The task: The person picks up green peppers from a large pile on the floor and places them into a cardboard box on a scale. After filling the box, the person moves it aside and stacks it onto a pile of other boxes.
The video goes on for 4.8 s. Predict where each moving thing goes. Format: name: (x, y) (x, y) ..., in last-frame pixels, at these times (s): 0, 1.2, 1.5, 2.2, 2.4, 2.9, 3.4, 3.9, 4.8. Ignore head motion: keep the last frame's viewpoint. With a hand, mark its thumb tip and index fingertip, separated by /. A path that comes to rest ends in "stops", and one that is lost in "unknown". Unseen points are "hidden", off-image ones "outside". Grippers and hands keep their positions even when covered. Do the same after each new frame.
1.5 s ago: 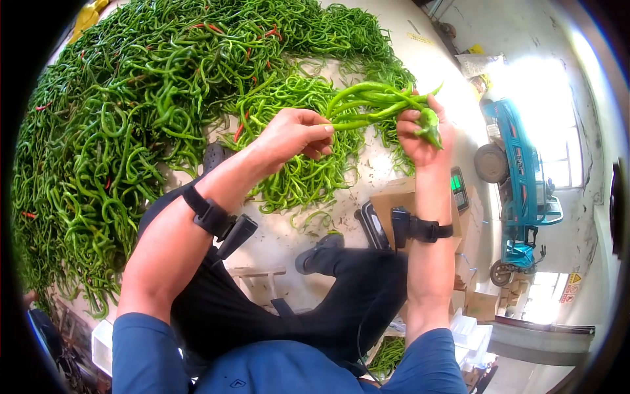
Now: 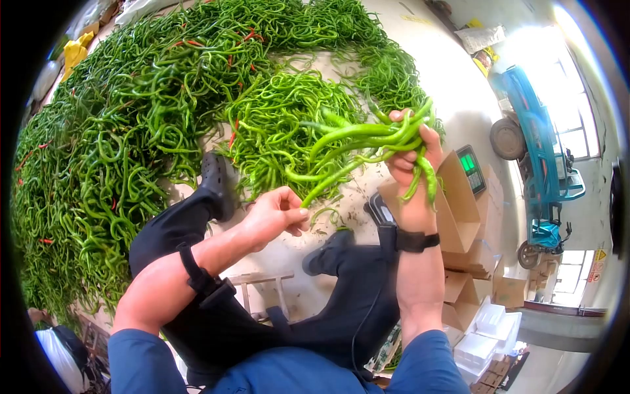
bunch of green peppers: (389, 138) (461, 150) (530, 174) (489, 201) (498, 213) (448, 205) (448, 205) hidden hidden
single long green pepper: (331, 180) (309, 271) (309, 255) (321, 248) (319, 245) (329, 230) (419, 244) hidden hidden
left hand: (306, 210)/(301, 209) (268, 253)/(275, 250) (280, 242)/(283, 237) (309, 240)/(307, 232) (307, 237)/(305, 229) (320, 219)/(315, 214) (421, 240)/(418, 235) (347, 75)/(343, 70) (294, 88)/(297, 86)
right hand: (427, 125)/(408, 114) (500, 155)/(484, 140) (556, 191)/(549, 175) (505, 196)/(500, 196) (508, 203)/(504, 204) (505, 208)/(507, 203) (415, 255)/(419, 245) (432, 309)/(436, 304) (310, 163)/(309, 144)

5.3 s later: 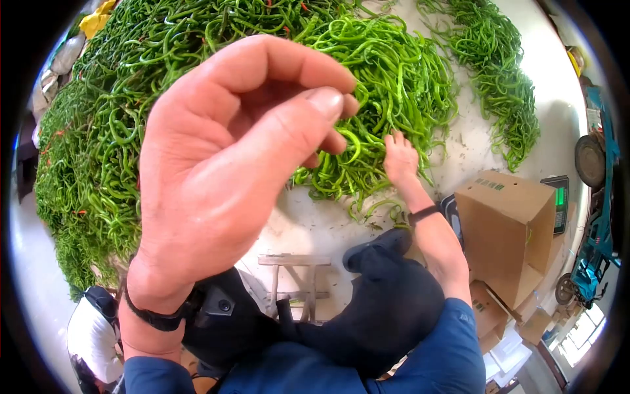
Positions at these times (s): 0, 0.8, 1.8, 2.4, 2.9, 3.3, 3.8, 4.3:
small bunch of green peppers: hidden (539, 137) (572, 66) (558, 228) (584, 236) (519, 147) (518, 119) (540, 157)
left hand: (323, 92)/(340, 81) (380, 92)/(381, 92) (407, 296)/(479, 91) (456, 319)/(480, 284) (428, 224)/(446, 203) (489, 172)/(483, 109) (529, 212)/(532, 158) (550, 193)/(560, 159)
right hand: (391, 152)/(388, 139) (532, 95)/(516, 58) unknown

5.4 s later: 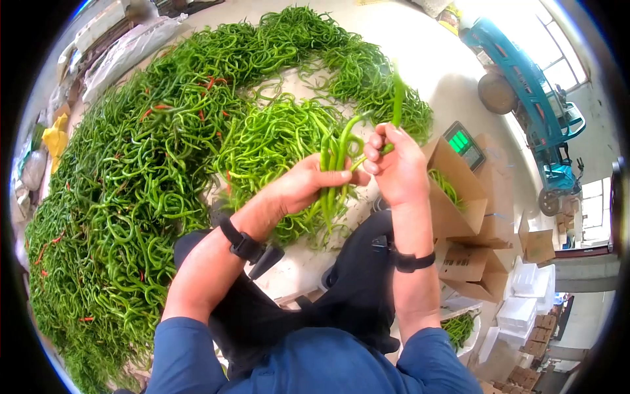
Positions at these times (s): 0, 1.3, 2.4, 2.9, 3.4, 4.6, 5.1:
small bunch of green peppers: (335, 167) (321, 155) (489, 194) (472, 196) hidden hidden hidden
single long green pepper: (392, 133) (381, 150) hidden hidden hidden hidden hidden
large bunch of curly green peppers: hidden hidden hidden hidden hidden (272, 225) (284, 227)
left hand: (351, 173)/(354, 165) (332, 150)/(328, 127) (482, 194)/(493, 186) (441, 152)/(436, 137) (268, 131)/(258, 117) (202, 159)/(198, 162) (213, 163)/(209, 157)
right hand: (392, 125)/(381, 129) (378, 139)/(367, 143) (475, 335)/(479, 333) (451, 294)/(454, 288) (362, 213)/(355, 191) (257, 212)/(286, 198) (269, 217)/(288, 203)

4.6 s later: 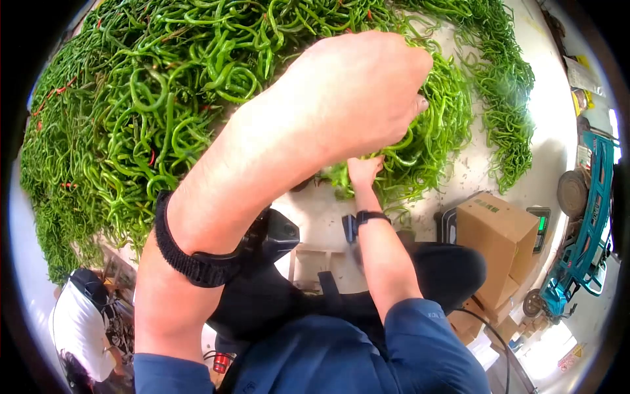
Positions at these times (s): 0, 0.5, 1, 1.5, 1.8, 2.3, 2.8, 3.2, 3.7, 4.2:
large bunch of curly green peppers: (352, 175) (364, 186) (417, 193) (506, 193) (544, 211) (566, 229) (583, 304) (581, 311) (562, 325) (527, 265)
left hand: (413, 96)/(393, 87) (430, 122)/(417, 96) (476, 147)/(465, 118) (477, 128)/(467, 93) (484, 145)/(469, 125) (505, 148)/(492, 132) (485, 217)/(463, 198) (483, 183)/(472, 158) (472, 199)/(470, 175) (447, 182)/(444, 165)
right hand: (346, 152)/(385, 156) (356, 166)/(382, 163) (416, 172)/(413, 169) (529, 214)/(516, 171) (570, 218)/(558, 180) (590, 237)/(583, 195) unknown

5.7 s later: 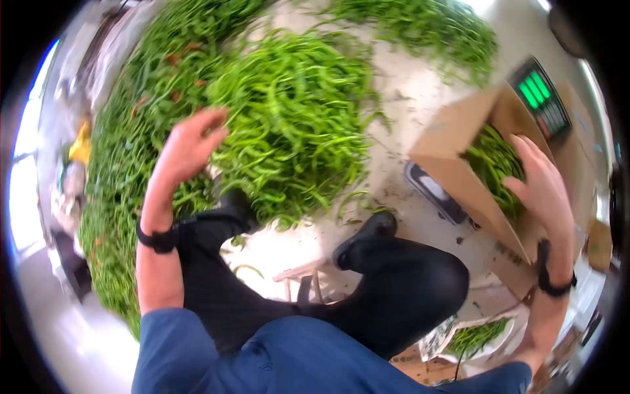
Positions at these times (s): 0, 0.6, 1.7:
left hand: (223, 131)/(222, 112) (131, 148)/(131, 134) (130, 184)/(130, 183)
right hand: (516, 183)/(518, 137) (257, 169)/(242, 134) (240, 161)/(236, 142)

